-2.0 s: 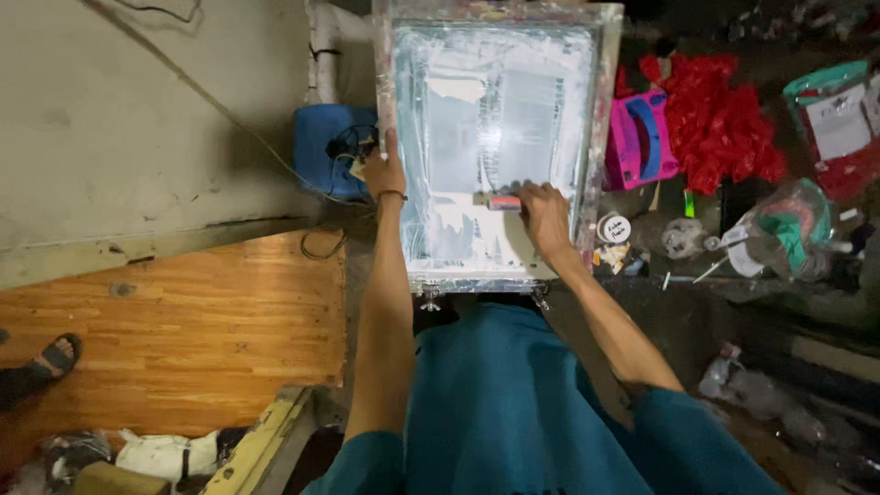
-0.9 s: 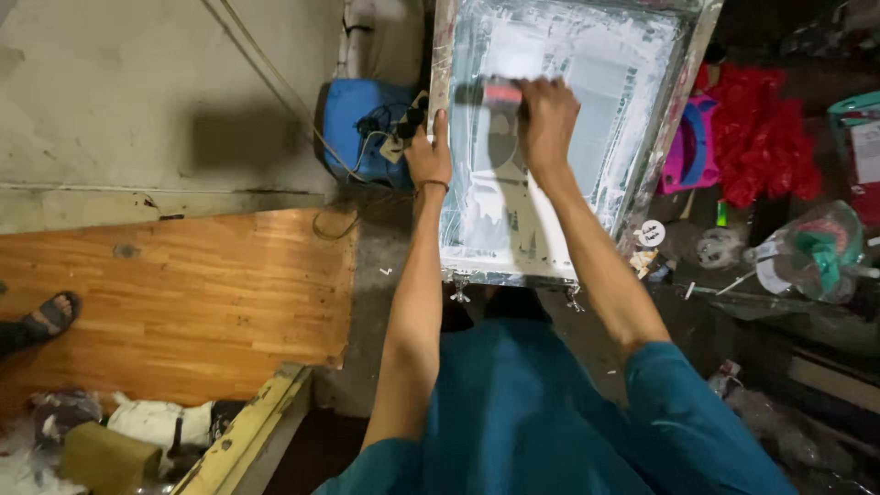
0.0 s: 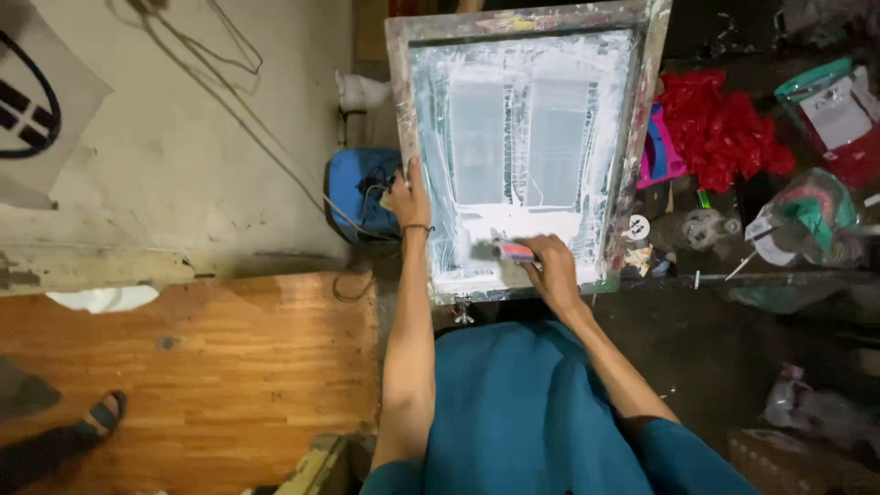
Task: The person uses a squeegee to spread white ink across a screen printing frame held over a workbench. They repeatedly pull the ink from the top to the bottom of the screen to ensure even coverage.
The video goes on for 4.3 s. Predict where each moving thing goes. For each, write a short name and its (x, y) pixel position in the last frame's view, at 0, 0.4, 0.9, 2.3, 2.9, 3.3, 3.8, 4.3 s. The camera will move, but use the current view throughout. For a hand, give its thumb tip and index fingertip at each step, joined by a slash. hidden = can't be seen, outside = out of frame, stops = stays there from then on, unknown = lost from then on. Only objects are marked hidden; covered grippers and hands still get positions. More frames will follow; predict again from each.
screen printing frame with white ink: (523, 154) (514, 152) (488, 161) (495, 158) (501, 176) (506, 155) (496, 149) (505, 143)
small red-striped squeegee: (524, 252) (559, 276) (567, 256) (570, 248) (565, 265) (552, 272) (545, 284) (542, 293)
left hand: (412, 159)/(415, 171) (405, 157)/(406, 162) (398, 161)/(397, 176) (401, 158)/(401, 171) (405, 167)/(412, 181) (400, 169)/(403, 178) (397, 167)/(401, 174) (405, 160)/(411, 168)
right hand: (521, 264)/(514, 243) (558, 288)/(558, 268) (562, 263)/(571, 249) (568, 257)/(571, 238) (565, 274)/(568, 256) (548, 284)/(548, 262) (544, 296)/(542, 274) (538, 306)/(541, 284)

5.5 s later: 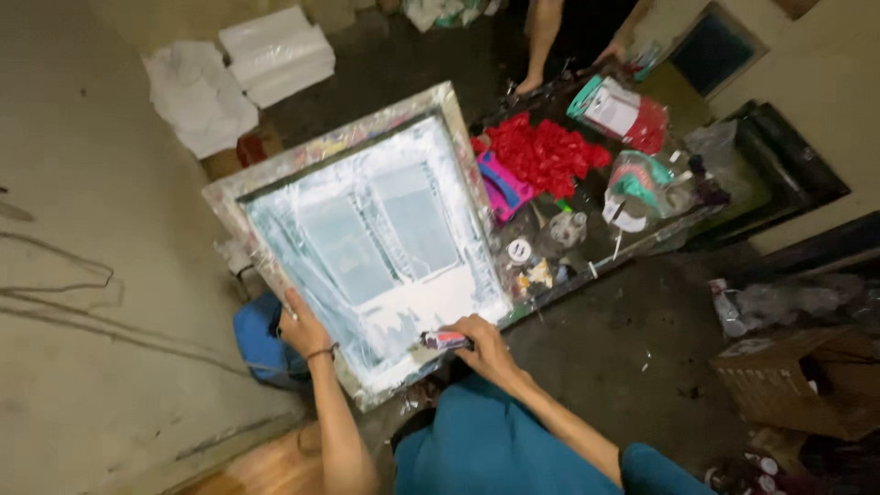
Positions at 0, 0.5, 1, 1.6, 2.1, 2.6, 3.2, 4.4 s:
screen printing frame with white ink: (370, 243) (371, 248) (376, 244) (372, 250) (383, 247) (379, 244) (383, 246) (394, 260)
small red-striped squeegee: (448, 340) (453, 332) (464, 307) (467, 298) (460, 296) (447, 295) (441, 285) (396, 229)
left hand: (285, 290)/(302, 300) (288, 289)/(303, 292) (283, 294)/(293, 295) (282, 296)/(298, 307) (296, 300)/(308, 309) (294, 288)/(307, 290) (293, 289)/(301, 291) (307, 294)/(315, 300)
right hand: (452, 352)/(444, 332) (456, 345)/(447, 324) (466, 320)/(456, 299) (467, 311)/(462, 291) (464, 309)/(455, 288) (455, 307)/(441, 287) (451, 294)/(435, 280) (405, 222)/(398, 221)

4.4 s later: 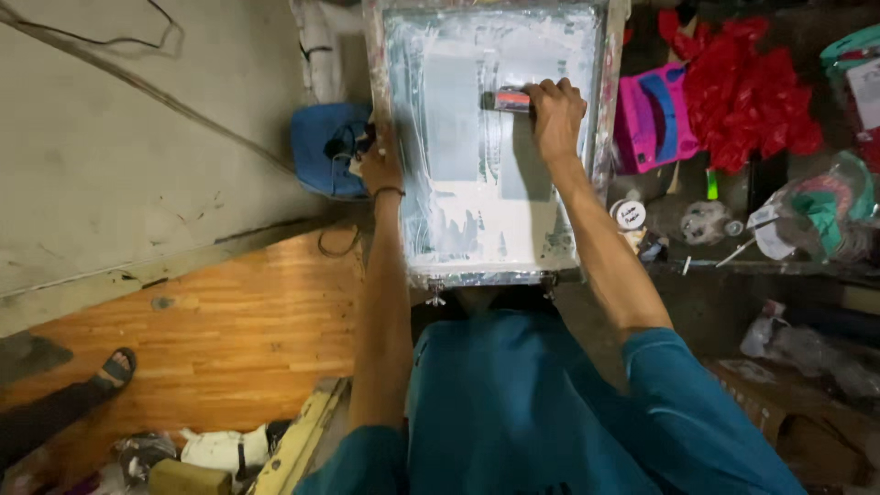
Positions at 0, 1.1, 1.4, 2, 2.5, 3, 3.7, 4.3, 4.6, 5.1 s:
screen printing frame with white ink: (495, 135) (527, 125) (508, 129) (503, 129) (494, 134) (497, 126) (508, 133) stops
small red-striped squeegee: (521, 102) (452, 86) (446, 77) (469, 204) (537, 248) (534, 256) (536, 256) (479, 248) (473, 196) (491, 221)
left hand: (387, 130)/(390, 135) (387, 141)/(396, 144) (395, 124)/(402, 146) (384, 118)/(390, 132) (352, 126)/(376, 141) (359, 123)/(381, 145) (368, 128)/(394, 145) (374, 124)/(392, 125) (372, 126)/(398, 130) (375, 133)/(392, 129)
right hand: (537, 100)/(528, 93) (464, 85)/(450, 74) (468, 84)/(444, 67) (480, 217)/(468, 199) (534, 260)/(533, 239) (534, 270)/(534, 249) (547, 248)/(538, 244) (490, 246)/(482, 239) (488, 196)/(474, 182) (502, 229)/(491, 211)

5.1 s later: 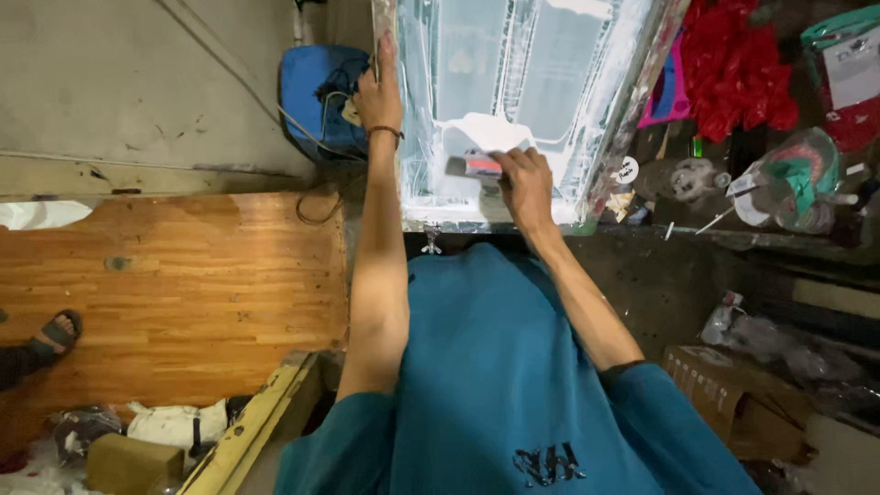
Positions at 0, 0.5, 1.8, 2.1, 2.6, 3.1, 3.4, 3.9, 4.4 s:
screen printing frame with white ink: (514, 69) (520, 72) (509, 71) (514, 71) (515, 64) (505, 66) (506, 66) (505, 75) (490, 103)
small red-striped squeegee: (490, 165) (503, 169) (464, 171) (509, 203) (463, 200) (547, 110) outside (548, 90) (524, 77)
left hand: (383, 51)/(396, 61) (384, 50)/(394, 64) (383, 43)/(386, 58) (381, 52)/(383, 62) (381, 45)/(386, 60) (377, 48)/(385, 58) (377, 52)/(385, 56) (385, 46)/(391, 70) (385, 88)/(381, 105)
right hand: (500, 174)/(491, 154) (522, 180)/(507, 154) (477, 170)/(465, 165) (520, 212)/(508, 204) (475, 209)/(466, 198) (550, 127)/(549, 109) outside (552, 107)/(545, 80) (542, 68)/(538, 75)

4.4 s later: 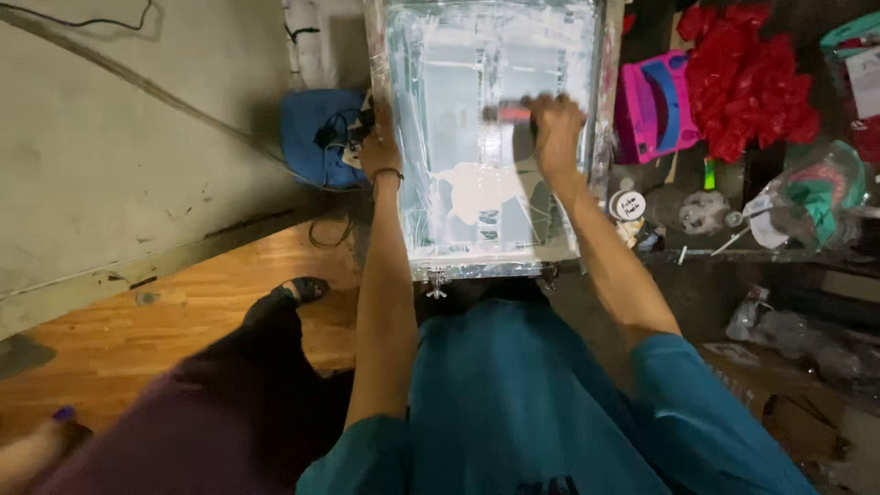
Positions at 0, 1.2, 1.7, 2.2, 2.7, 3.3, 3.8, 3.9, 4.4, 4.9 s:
screen printing frame with white ink: (491, 129) (515, 117) (498, 129) (515, 121) (511, 122) (508, 117) (505, 115) (506, 114) (511, 119) (515, 115)
small red-striped squeegee: (523, 113) (451, 38) (448, 179) (517, 241) (540, 239) (552, 232) (567, 216) (575, 208) (601, 178) (610, 175)
left hand: (384, 127)/(381, 140) (387, 106)/(398, 131) (385, 103)/(393, 130) (373, 122)/(387, 126) (368, 130)/(385, 142) (368, 127)/(381, 132) (369, 118)/(376, 117) (369, 118)/(378, 119) (373, 114)/(381, 117) (378, 116)/(385, 120)
right hand: (540, 104)/(537, 109) (476, 45)/(452, 33) (458, 176)/(449, 175) (514, 254)/(513, 233) (533, 253)/(538, 231) (546, 246)/(552, 225) (561, 232)/(567, 210) (570, 224)/(577, 204) (591, 192)/(606, 178) (593, 186)/(609, 175)

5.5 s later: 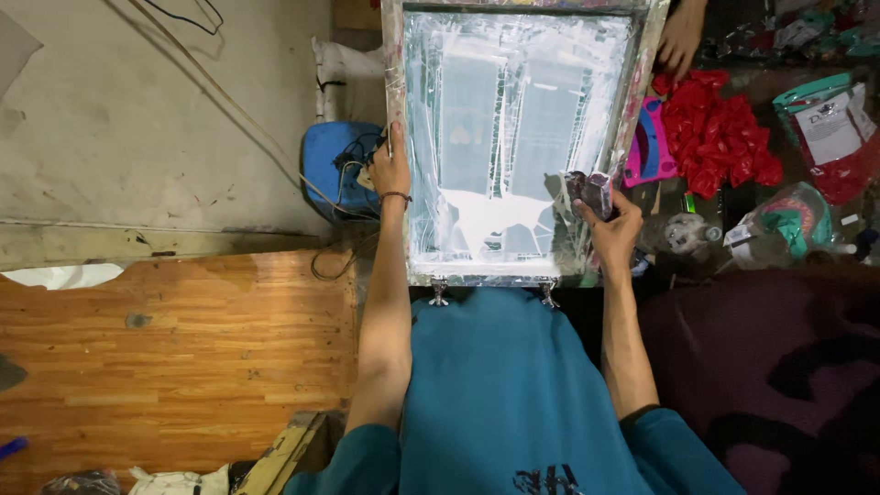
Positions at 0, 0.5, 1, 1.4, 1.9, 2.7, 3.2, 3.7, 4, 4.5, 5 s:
screen printing frame with white ink: (513, 138) (510, 136) (508, 135) (502, 135) (499, 136) (493, 141) (496, 141) (507, 138) (502, 133) (493, 150) (502, 135)
small red-striped squeegee: (593, 194) (596, 196) (598, 200) (592, 199) (593, 210) (591, 230) (574, 226) (515, 175) (573, 102) (525, 114) (527, 155)
left hand: (395, 124)/(402, 137) (395, 124)/(400, 133) (395, 123)/(402, 137) (394, 124)/(402, 139) (387, 122)/(400, 140) (376, 133)/(387, 141) (377, 132)/(385, 135) (390, 131)/(395, 140) (387, 132)/(391, 134) (393, 149)/(392, 153) (396, 127)/(399, 141)
right hand: (576, 202)/(590, 193) (580, 206)/(594, 197) (577, 209)/(592, 200) (573, 207)/(587, 198) (575, 219)/(589, 211) (572, 239)/(586, 228) (562, 239)/(573, 222) (527, 194)/(519, 177) (582, 124)/(576, 91) (541, 118)/(529, 102) (519, 174)/(530, 166)

